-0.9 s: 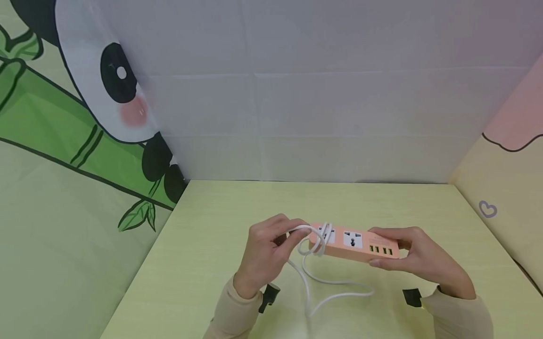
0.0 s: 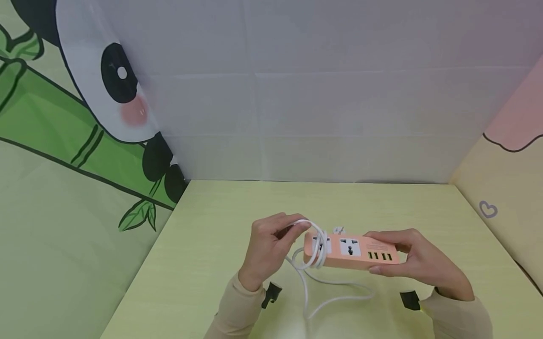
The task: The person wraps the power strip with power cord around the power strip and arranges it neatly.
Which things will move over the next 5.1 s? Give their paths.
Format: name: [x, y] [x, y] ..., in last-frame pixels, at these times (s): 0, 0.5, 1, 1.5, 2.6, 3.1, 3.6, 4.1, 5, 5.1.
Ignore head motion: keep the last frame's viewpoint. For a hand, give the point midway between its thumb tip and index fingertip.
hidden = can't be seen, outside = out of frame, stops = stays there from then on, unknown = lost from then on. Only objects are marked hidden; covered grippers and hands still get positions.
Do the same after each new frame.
pink power strip with white cord: [350, 250] [349, 250] [349, 251] [352, 252] [365, 245] [366, 238] [367, 233] [367, 229] [369, 223] [370, 220]
left hand: [301, 226] [302, 224] [305, 227] [311, 230] [320, 240] [315, 248] [323, 254] [330, 254] stops
right hand: [359, 252] [357, 252] [357, 252] [362, 253] [376, 245] [377, 240] [377, 235] [376, 232] [379, 228] [380, 227]

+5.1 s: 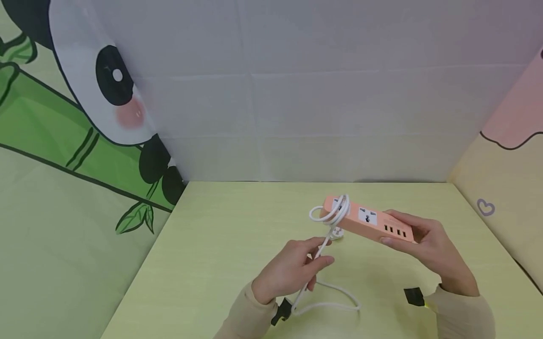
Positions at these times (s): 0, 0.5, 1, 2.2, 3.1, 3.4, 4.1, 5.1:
pink power strip with white cord: [367, 220] [369, 217] [370, 215] [366, 218] [359, 221] [359, 222] [358, 223] [352, 232]
left hand: [327, 254] [328, 253] [327, 251] [321, 239] [313, 238] [309, 238] [302, 232] [297, 228]
right hand: [377, 227] [377, 224] [378, 222] [374, 224] [366, 227] [366, 227] [366, 228] [360, 236]

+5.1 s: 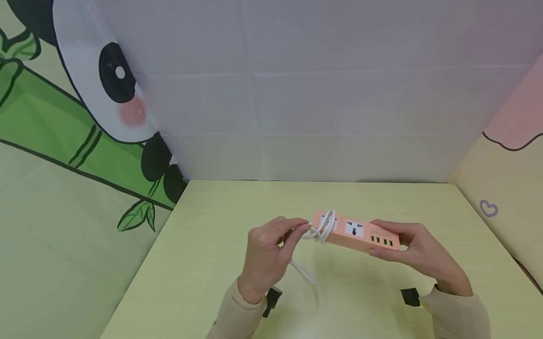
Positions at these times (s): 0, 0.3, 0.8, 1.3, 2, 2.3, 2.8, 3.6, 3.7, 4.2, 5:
pink power strip with white cord: [356, 232] [355, 236] [352, 244] [348, 251] [341, 265] [341, 267] [344, 269] [355, 290] [355, 290] [356, 288] [354, 260]
left hand: [300, 227] [300, 227] [302, 229] [303, 231] [301, 240] [301, 241] [305, 241] [308, 256] [309, 257] [308, 259] [309, 247]
right hand: [363, 236] [362, 241] [360, 247] [356, 252] [351, 266] [351, 269] [355, 270] [367, 289] [368, 289] [368, 286] [365, 260]

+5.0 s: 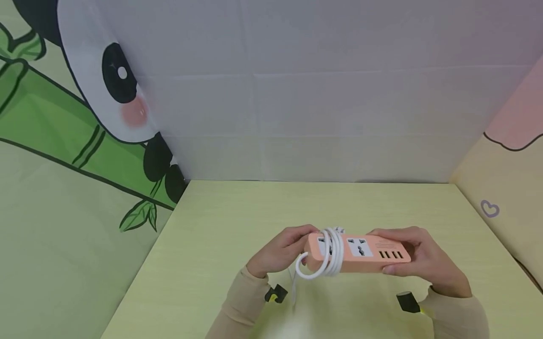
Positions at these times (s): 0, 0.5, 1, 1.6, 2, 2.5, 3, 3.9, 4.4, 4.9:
pink power strip with white cord: [357, 251] [362, 235] [367, 229] [371, 221] [367, 223] [363, 222] [361, 220] [365, 213] stops
left hand: [313, 240] [319, 235] [320, 240] [322, 239] [325, 242] [324, 248] [319, 253] [321, 246] [326, 252] [326, 248]
right hand: [368, 251] [370, 235] [374, 231] [378, 223] [376, 225] [372, 225] [370, 224] [372, 219] stops

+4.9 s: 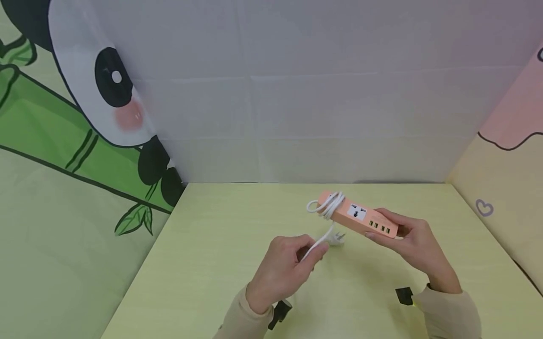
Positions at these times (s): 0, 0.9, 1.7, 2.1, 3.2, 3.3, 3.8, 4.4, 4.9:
pink power strip with white cord: [357, 217] [347, 237] [341, 257] [340, 260] [345, 268] [345, 269] [347, 266] [354, 253] [354, 244]
left hand: [317, 254] [305, 248] [296, 240] [295, 238] [301, 231] [304, 233] [311, 238] [314, 239] [308, 257]
right hand: [363, 222] [355, 241] [349, 258] [348, 260] [354, 266] [354, 267] [357, 263] [364, 251] [363, 244]

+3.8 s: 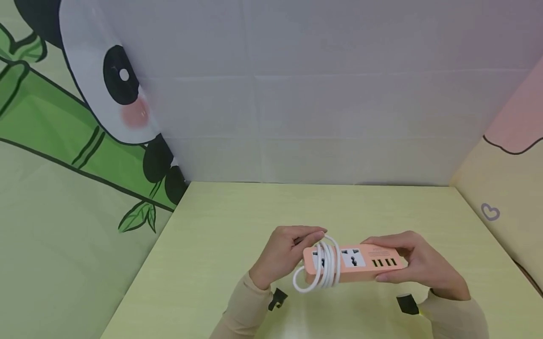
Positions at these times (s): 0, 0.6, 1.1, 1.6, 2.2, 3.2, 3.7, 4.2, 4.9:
pink power strip with white cord: [353, 262] [359, 249] [359, 241] [358, 234] [359, 232] [364, 222] [364, 218] stops
left hand: [316, 234] [320, 236] [313, 254] [317, 249] [320, 251] [324, 262] [323, 263] [325, 257] [316, 259]
right hand: [362, 259] [369, 247] [368, 241] [368, 236] [367, 233] [372, 225] stops

